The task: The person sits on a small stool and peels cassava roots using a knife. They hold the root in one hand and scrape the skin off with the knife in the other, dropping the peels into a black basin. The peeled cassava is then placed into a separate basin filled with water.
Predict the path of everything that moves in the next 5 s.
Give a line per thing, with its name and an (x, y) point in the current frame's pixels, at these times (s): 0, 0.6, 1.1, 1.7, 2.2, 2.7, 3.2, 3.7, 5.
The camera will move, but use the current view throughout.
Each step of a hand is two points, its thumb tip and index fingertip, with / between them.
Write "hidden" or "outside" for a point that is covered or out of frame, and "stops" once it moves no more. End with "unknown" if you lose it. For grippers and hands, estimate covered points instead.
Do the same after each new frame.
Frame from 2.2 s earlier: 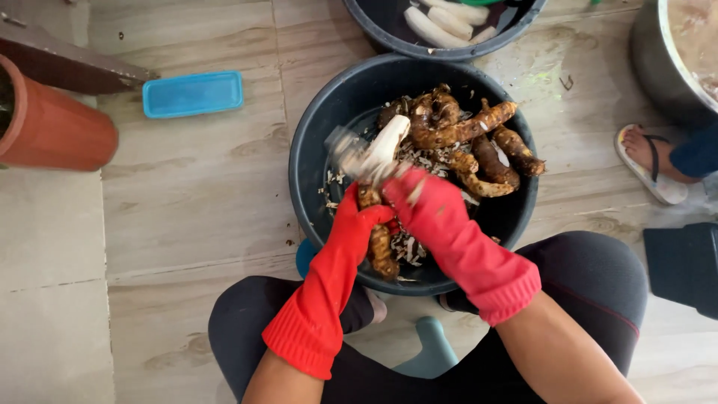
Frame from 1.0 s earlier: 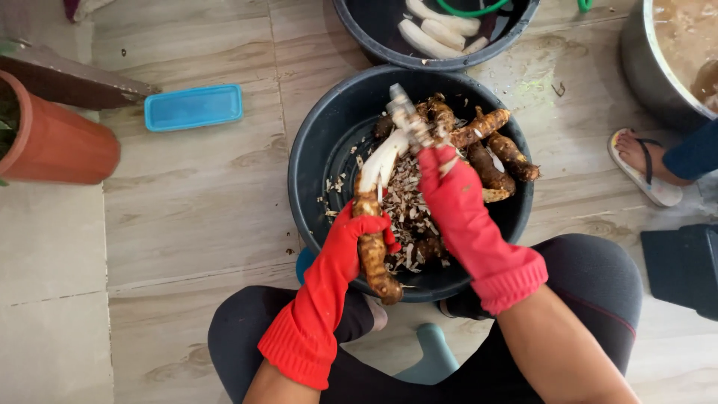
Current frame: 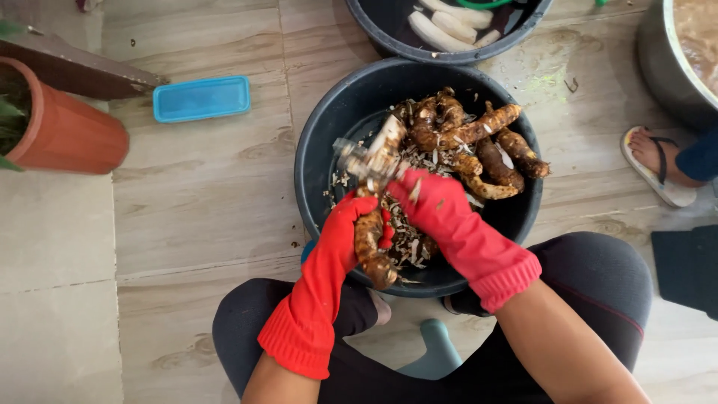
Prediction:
long curved cassava root: (370, 193) (376, 203) (379, 205) (371, 190) (373, 196) (379, 198) (386, 208) (376, 209) (382, 205)
metal peeling knife: (363, 162) (437, 106) (428, 99) (410, 116) (391, 143) (381, 149) (398, 129) (389, 140) (399, 125)
left hand: (375, 200)/(379, 196) (385, 213)/(382, 199) (374, 200)/(382, 207) (369, 189)/(374, 192) (362, 188)/(381, 207) (386, 203)/(389, 195) (397, 240)/(394, 195) (395, 239)/(382, 194) (401, 244)/(382, 191)
right hand: (392, 185)/(401, 181) (434, 145)/(443, 153) (429, 143)/(440, 149) (416, 162)/(422, 168) (404, 174)/(413, 161) (399, 177)/(405, 168) (405, 168)/(414, 168) (404, 178)/(414, 177) (418, 157)/(428, 154)

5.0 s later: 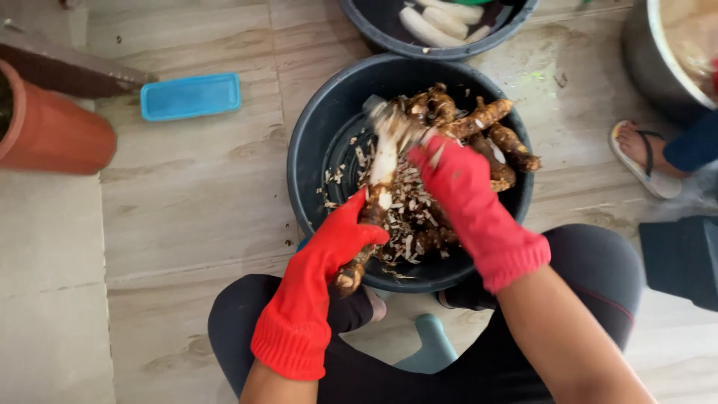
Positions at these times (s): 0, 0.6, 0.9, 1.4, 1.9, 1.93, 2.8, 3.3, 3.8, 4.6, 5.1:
long curved cassava root: (378, 202) (358, 168) (367, 177) (361, 172) (362, 184) (365, 183) (372, 193) (375, 190) (371, 190) (366, 179) (368, 178)
metal peeling knife: (395, 122) (370, 145) (386, 115) (354, 161) (368, 160) (373, 144) (398, 104) (410, 99) (389, 111) (386, 108) (363, 145)
left hand: (397, 240)/(378, 188) (380, 190)/(372, 175) (382, 208)/(377, 190) (381, 203)/(373, 203) (372, 216)/(370, 207) (373, 221)/(373, 210) (367, 227)/(364, 208) (370, 224)/(367, 204) (365, 226)/(369, 210) (378, 211)/(376, 183) (379, 209)/(378, 181)
right hand: (413, 154)/(424, 151) (395, 173)/(405, 161) (398, 151)/(412, 151) (387, 183)/(400, 170) (392, 180)/(404, 168) (395, 166)/(408, 157) (419, 149)/(437, 141) (419, 137)/(436, 135) (408, 149)/(421, 141) (401, 150)/(410, 139) (394, 163)/(404, 151)

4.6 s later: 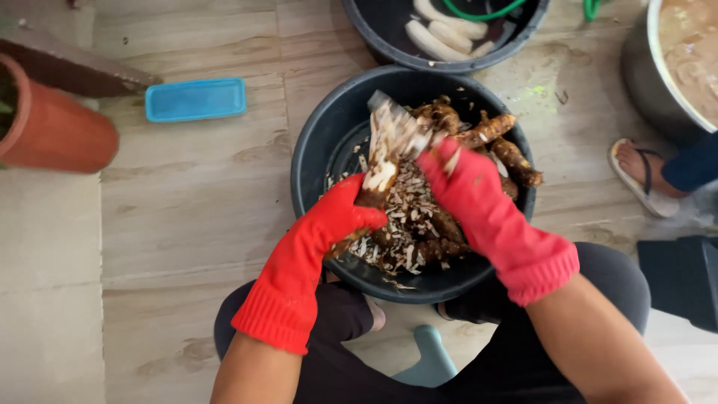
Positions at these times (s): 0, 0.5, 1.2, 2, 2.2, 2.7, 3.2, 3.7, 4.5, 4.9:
long curved cassava root: (376, 191) (377, 190) (378, 191) (367, 189) (366, 192) (364, 190) (386, 192) (383, 190) (379, 186) (351, 188)
metal peeling knife: (398, 121) (374, 157) (399, 114) (359, 161) (356, 181) (365, 152) (403, 106) (395, 116) (404, 111) (357, 155)
left hand: (387, 224)/(385, 195) (388, 222)/(387, 193) (396, 229)/(400, 191) (352, 145)/(395, 187) (355, 149)/(395, 188) (354, 144)/(392, 177) (373, 163)/(391, 177) (385, 164)/(385, 165) (367, 144)/(398, 179) (332, 156)/(365, 179)
right hand: (411, 164)/(421, 152) (404, 176)/(414, 164) (411, 158)/(419, 153) (394, 185)/(408, 182) (392, 193)/(404, 192) (396, 182)/(405, 173) (413, 152)/(421, 143) (414, 160)/(425, 154) (420, 155)/(423, 147) (385, 191)/(389, 183)

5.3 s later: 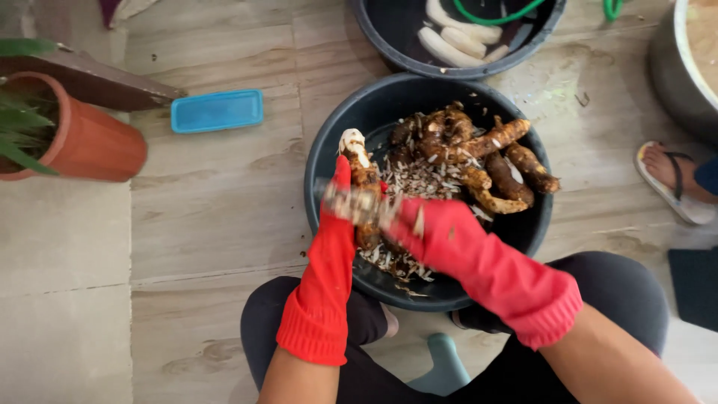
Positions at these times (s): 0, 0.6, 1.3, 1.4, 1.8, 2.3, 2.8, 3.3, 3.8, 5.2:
long curved cassava root: (365, 185) (372, 194) (372, 178) (370, 179) (370, 176) (370, 184) (367, 181) (371, 176) (383, 170) (397, 166)
metal peeling knife: (355, 202) (395, 128) (362, 192) (362, 181) (360, 180) (396, 131) (352, 191) (361, 175) (371, 158) (445, 104)
left hand: (348, 145)/(391, 171) (340, 158)/(389, 183) (340, 179)/(362, 196) (343, 181)/(367, 198) (359, 173)/(365, 150) (347, 160)/(372, 174) (359, 167)/(377, 177) (352, 163)/(391, 185) (357, 166)/(394, 190) (387, 191)/(400, 164)
right hand: (391, 216)/(400, 208) (407, 178)/(414, 175) (398, 208)/(409, 211) (394, 208)/(409, 208) (392, 199)/(404, 205) (413, 165)/(425, 169) (386, 207)/(397, 202) (397, 189)/(408, 180) (407, 184)/(413, 178) (450, 135)/(433, 151)

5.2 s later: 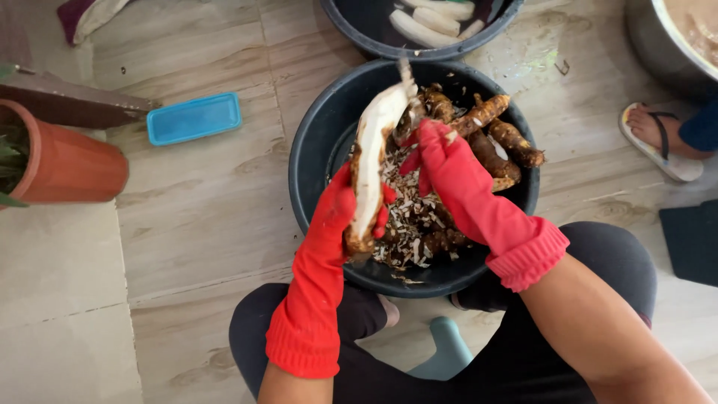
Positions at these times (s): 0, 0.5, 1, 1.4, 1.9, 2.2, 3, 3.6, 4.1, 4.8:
long curved cassava root: (368, 163) (344, 153) (353, 154) (359, 157) (349, 152) (342, 147) (347, 146) (328, 136) (327, 138) (347, 140)
metal peeling knife: (409, 95) (389, 102) (350, 131) (351, 142) (389, 100) (357, 147) (378, 107) (354, 171) (347, 172) (354, 141)
left hand: (359, 189)/(372, 160) (370, 198)/(356, 179) (379, 213)/(368, 189) (380, 217)/(372, 195) (371, 209)/(362, 186) (366, 203)/(352, 173) (368, 202)/(356, 176) (354, 197)/(344, 173) (354, 197)/(344, 175) (365, 197)/(359, 183)
right hand: (418, 126)/(405, 143) (401, 138)/(397, 148) (386, 161)/(400, 165) (385, 168)/(393, 160) (408, 136)/(414, 135) (385, 179)/(396, 178) (396, 151)/(408, 154) (385, 191)/(401, 193) (384, 187)/(399, 195) (385, 172)/(402, 174)

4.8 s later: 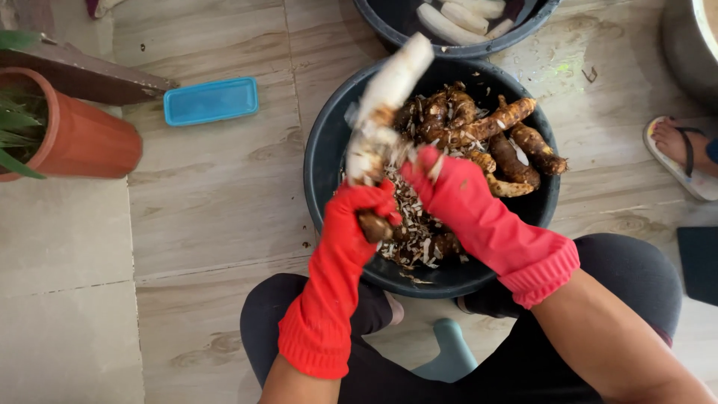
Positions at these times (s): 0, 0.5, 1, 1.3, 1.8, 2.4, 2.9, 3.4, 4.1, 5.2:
long curved cassava root: (371, 132) (372, 136) (372, 140) (375, 149) (364, 141) (374, 142) (394, 156) (401, 139) (356, 128) (356, 126)
metal peeling knife: (377, 135) (385, 131) (378, 137) (417, 103) (387, 127) (379, 140) (387, 126) (427, 105) (373, 166) (382, 175)
left hand: (386, 193)/(380, 178) (384, 194)/(377, 178) (390, 199)/(383, 179) (391, 194)/(385, 181) (392, 195)/(383, 180) (394, 197)/(362, 145) (409, 213)/(393, 160) (405, 205)/(397, 170) (372, 195)/(356, 155) (361, 187)/(343, 144)
right hand: (407, 169)/(423, 172) (405, 171)/(422, 174) (410, 166)/(425, 168) (431, 140)/(450, 140) (416, 159)/(431, 164) (407, 184)/(421, 185) (417, 159)/(429, 159) (436, 144)/(441, 160) (412, 191)/(425, 191) (410, 197)/(420, 201)

